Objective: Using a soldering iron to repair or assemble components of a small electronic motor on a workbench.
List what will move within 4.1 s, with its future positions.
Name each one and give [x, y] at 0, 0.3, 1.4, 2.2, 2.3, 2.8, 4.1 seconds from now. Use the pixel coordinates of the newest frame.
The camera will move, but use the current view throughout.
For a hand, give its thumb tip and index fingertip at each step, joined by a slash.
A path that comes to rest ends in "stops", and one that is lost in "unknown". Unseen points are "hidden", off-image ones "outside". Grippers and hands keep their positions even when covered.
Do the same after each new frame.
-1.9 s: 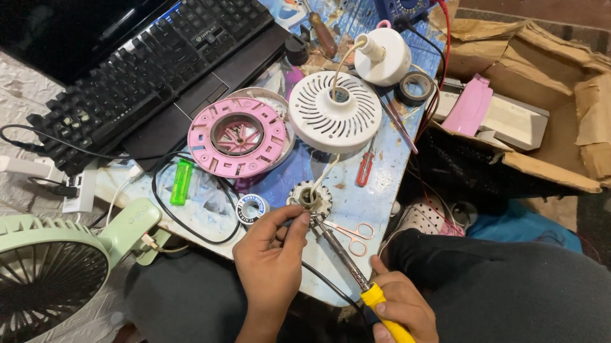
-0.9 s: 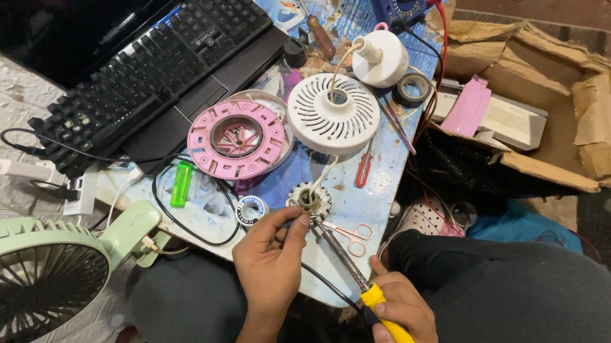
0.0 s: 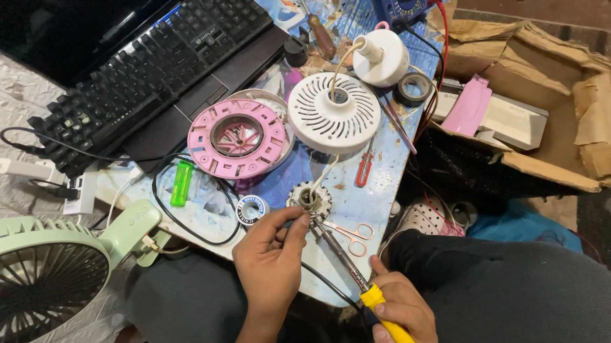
yellow-handled soldering iron: [368, 291] [369, 291] [369, 292] [369, 292] [369, 292] [381, 288] [373, 288]
right hand: [378, 319]/[376, 313] [378, 318]/[376, 312] [378, 318]/[377, 312] [379, 319]/[377, 312] [379, 318]/[377, 313] [390, 317]/[389, 307] [380, 316]/[382, 307]

